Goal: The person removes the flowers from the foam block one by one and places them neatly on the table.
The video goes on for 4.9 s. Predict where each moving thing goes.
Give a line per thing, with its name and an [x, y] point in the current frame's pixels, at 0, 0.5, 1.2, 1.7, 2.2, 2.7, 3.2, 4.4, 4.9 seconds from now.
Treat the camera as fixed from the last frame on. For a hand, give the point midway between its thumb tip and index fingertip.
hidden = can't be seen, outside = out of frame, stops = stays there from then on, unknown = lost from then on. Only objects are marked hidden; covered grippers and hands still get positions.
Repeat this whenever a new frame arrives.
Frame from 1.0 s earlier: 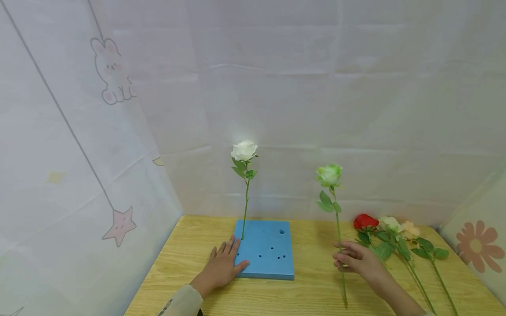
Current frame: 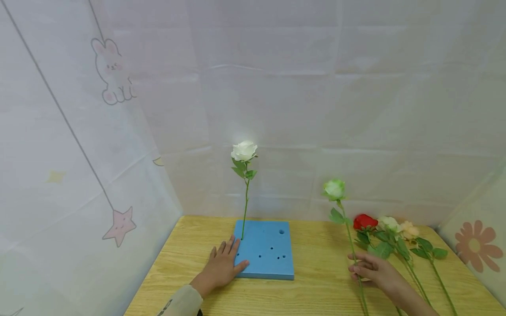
light green rose: [349, 235] [357, 240] [359, 250] [358, 256] [355, 259] stops
right hand: [345, 262] [353, 266] [356, 272] [353, 277] [354, 278] [358, 278] [359, 276] [335, 251] [323, 244]

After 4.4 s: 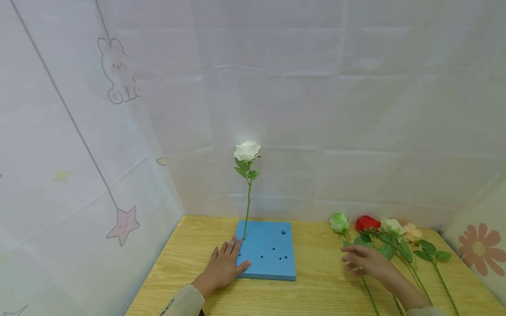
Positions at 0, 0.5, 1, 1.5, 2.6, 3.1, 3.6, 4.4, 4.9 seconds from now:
right hand: [337, 252] [325, 245] [313, 236] [298, 229] [269, 216] [261, 212] [254, 210] [245, 206] [241, 205]

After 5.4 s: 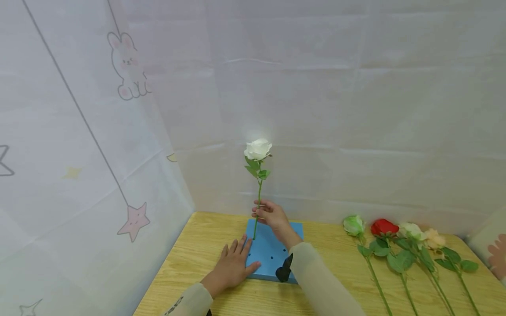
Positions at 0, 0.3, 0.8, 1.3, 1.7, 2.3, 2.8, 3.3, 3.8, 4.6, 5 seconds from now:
white rose: [260, 188] [259, 188] [260, 182] [263, 180] [265, 181] [270, 186] [278, 193] [295, 207] [313, 220] [331, 234] [339, 240]
right hand: [249, 206] [248, 206] [249, 201] [251, 199] [252, 200] [258, 206] [267, 214] [284, 226] [301, 238] [320, 249] [327, 254]

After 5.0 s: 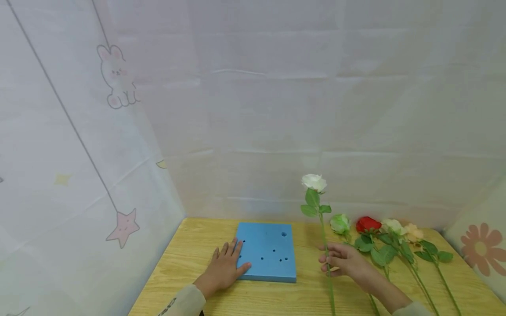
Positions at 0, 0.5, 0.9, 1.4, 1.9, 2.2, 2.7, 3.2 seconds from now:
white rose: [325, 237] [333, 243] [334, 249] [334, 259] [336, 263] stops
right hand: [315, 252] [323, 261] [326, 268] [328, 279] [330, 283] stops

